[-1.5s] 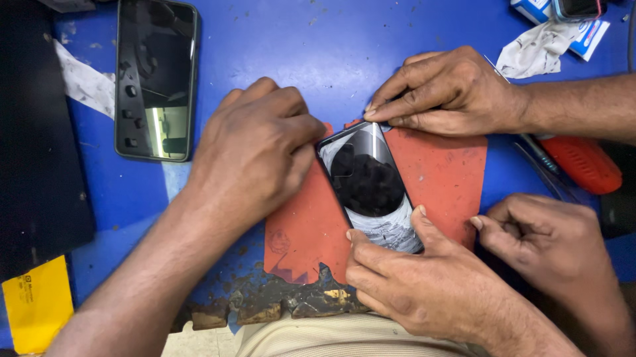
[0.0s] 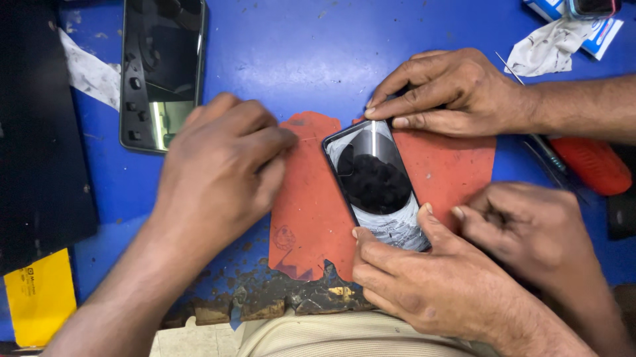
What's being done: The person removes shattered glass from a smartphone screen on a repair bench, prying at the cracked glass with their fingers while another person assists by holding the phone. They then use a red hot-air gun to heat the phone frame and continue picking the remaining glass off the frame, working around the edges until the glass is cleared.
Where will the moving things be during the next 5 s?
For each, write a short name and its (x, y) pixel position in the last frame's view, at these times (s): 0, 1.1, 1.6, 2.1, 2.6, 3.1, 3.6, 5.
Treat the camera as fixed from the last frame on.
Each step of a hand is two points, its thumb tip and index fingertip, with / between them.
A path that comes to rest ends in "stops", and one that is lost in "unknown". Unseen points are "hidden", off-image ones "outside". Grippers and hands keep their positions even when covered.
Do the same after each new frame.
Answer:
wire spool with yellow label: hidden hidden hidden hidden (194, 188) (127, 212) (217, 218) (175, 181)
left hand: (275, 159)/(287, 144) (261, 172)/(272, 151) (252, 179)/(267, 157) (243, 186)/(255, 163) (227, 198)/(241, 173) (163, 212)/(172, 186) (246, 218)/(255, 197) (215, 180)/(200, 140)
right hand: (394, 130)/(366, 118) (396, 298)/(378, 270) (392, 298)/(369, 267) (393, 296)/(380, 272) (391, 291)/(377, 268) (396, 292)/(381, 267) (408, 278)/(395, 259) (377, 118)/(347, 112)

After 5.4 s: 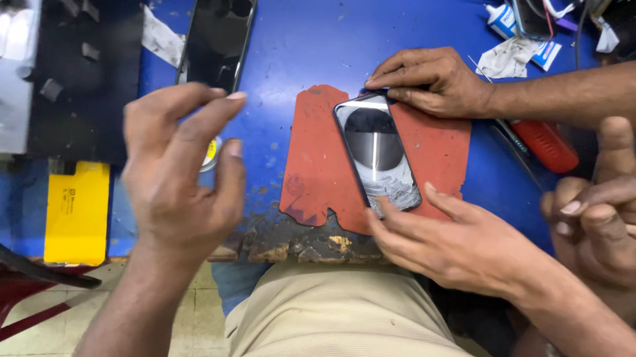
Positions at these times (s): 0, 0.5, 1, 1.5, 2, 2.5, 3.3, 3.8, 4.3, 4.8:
left hand: (228, 144)/(236, 102) (390, 204)/(407, 176) (355, 211)/(358, 201) (272, 242)/(274, 247) (243, 211)/(237, 204) (281, 207)/(281, 199) (280, 128)/(276, 135) (337, 98)/(325, 96) (338, 95)/(327, 91) (335, 99)/(324, 95)
right hand: (368, 95)/(342, 83) (498, 196)/(481, 217) (441, 202)/(432, 215) (448, 202)/(433, 204) (502, 241)/(502, 241) (634, 255)/(605, 252) (433, 132)/(437, 122) (426, 133)/(422, 123) (429, 130)/(424, 123) (432, 126)/(428, 118)

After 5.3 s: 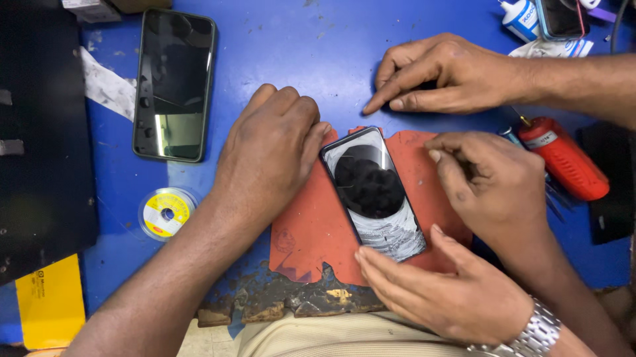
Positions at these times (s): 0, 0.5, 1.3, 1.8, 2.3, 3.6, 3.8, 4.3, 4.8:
left hand: (327, 128)/(311, 127) (332, 128)/(317, 126) (283, 134)/(266, 134) (271, 95)/(259, 108) (337, 140)/(321, 135) (288, 124)/(256, 138) (301, 130)/(274, 139) (327, 138)/(305, 142) (326, 128)/(304, 129)
right hand: (439, 151)/(437, 144) (435, 188)/(430, 174) (418, 176)/(415, 165) (444, 217)/(435, 207) (387, 294)/(369, 267) (453, 232)/(442, 220) (452, 240)/(444, 229) (397, 312)/(375, 277) (403, 292)/(371, 266)

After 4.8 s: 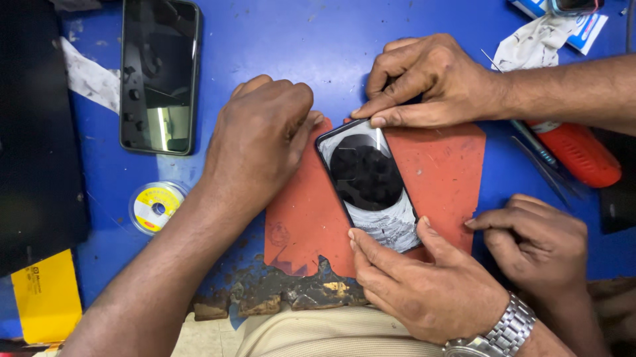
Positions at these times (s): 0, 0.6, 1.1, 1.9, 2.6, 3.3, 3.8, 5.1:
blue smartphone with cloudy screen: (369, 185) (369, 185) (369, 185) (366, 157) (485, 197) (408, 272) (446, 306) (501, 287)
left hand: (320, 117)/(297, 119) (275, 79)/(258, 91) unknown
right hand: (404, 286)/(371, 259) (403, 281)/(372, 255) (415, 264)/(398, 246) (370, 193)/(407, 120) (537, 232)/(469, 160) (493, 273)/(537, 256) (443, 313)/(475, 268) (541, 286)/(468, 250)

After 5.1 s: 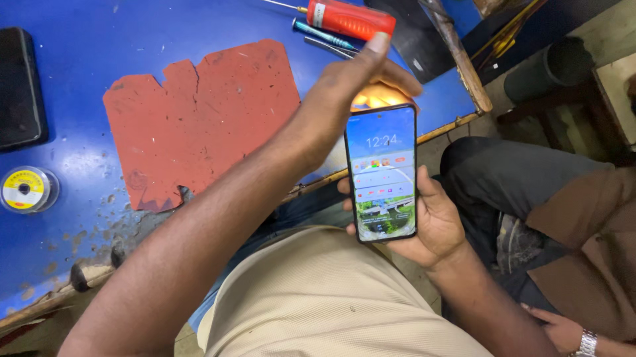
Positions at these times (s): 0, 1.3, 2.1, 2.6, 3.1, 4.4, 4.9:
blue smartphone with cloudy screen: (383, 174) (416, 156) (423, 143) (419, 147) (436, 163) hidden hidden
left hand: (382, 33)/(411, 95) (267, 181)/(269, 160) (282, 241)/(328, 170) (261, 213)/(258, 161) (268, 217)/(270, 169) (273, 234)/(299, 213) unknown
right hand: (428, 165)/(363, 163) (462, 159)/(396, 140) (469, 148)/(408, 126) (469, 152)/(402, 129) (487, 169)/(417, 143) (329, 120)/(329, 126) (317, 97)/(321, 103)

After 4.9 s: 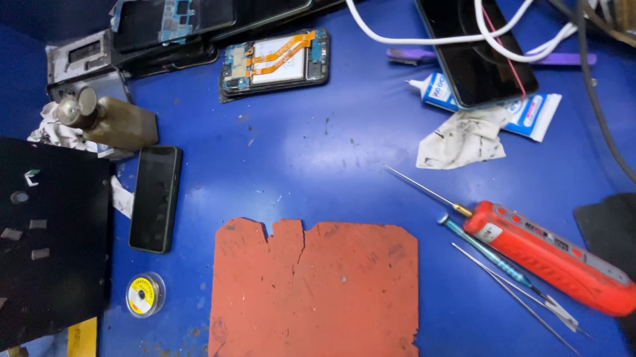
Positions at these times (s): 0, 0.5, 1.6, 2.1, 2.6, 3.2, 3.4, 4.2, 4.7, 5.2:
bare phone frame with orange ribbon cables: (275, 61) (275, 61) (275, 61) (292, 49) (295, 45) (326, 61) (333, 160) (330, 300) (241, 286) (294, 293)
red electric tool with needle tip: (550, 258) (550, 258) (550, 258) (550, 258) (550, 258) (550, 258) (550, 258) (550, 258) (556, 217) (576, 258)
right hand: (448, 184)/(451, 185) (454, 217)/(456, 211) (331, 117)/(335, 85) (316, 86)/(288, 23) (322, 81)/(294, 15) (368, 108)/(363, 43) (378, 198)/(371, 152) (404, 287)/(361, 280) (546, 234)/(575, 173) (550, 264)/(583, 213)

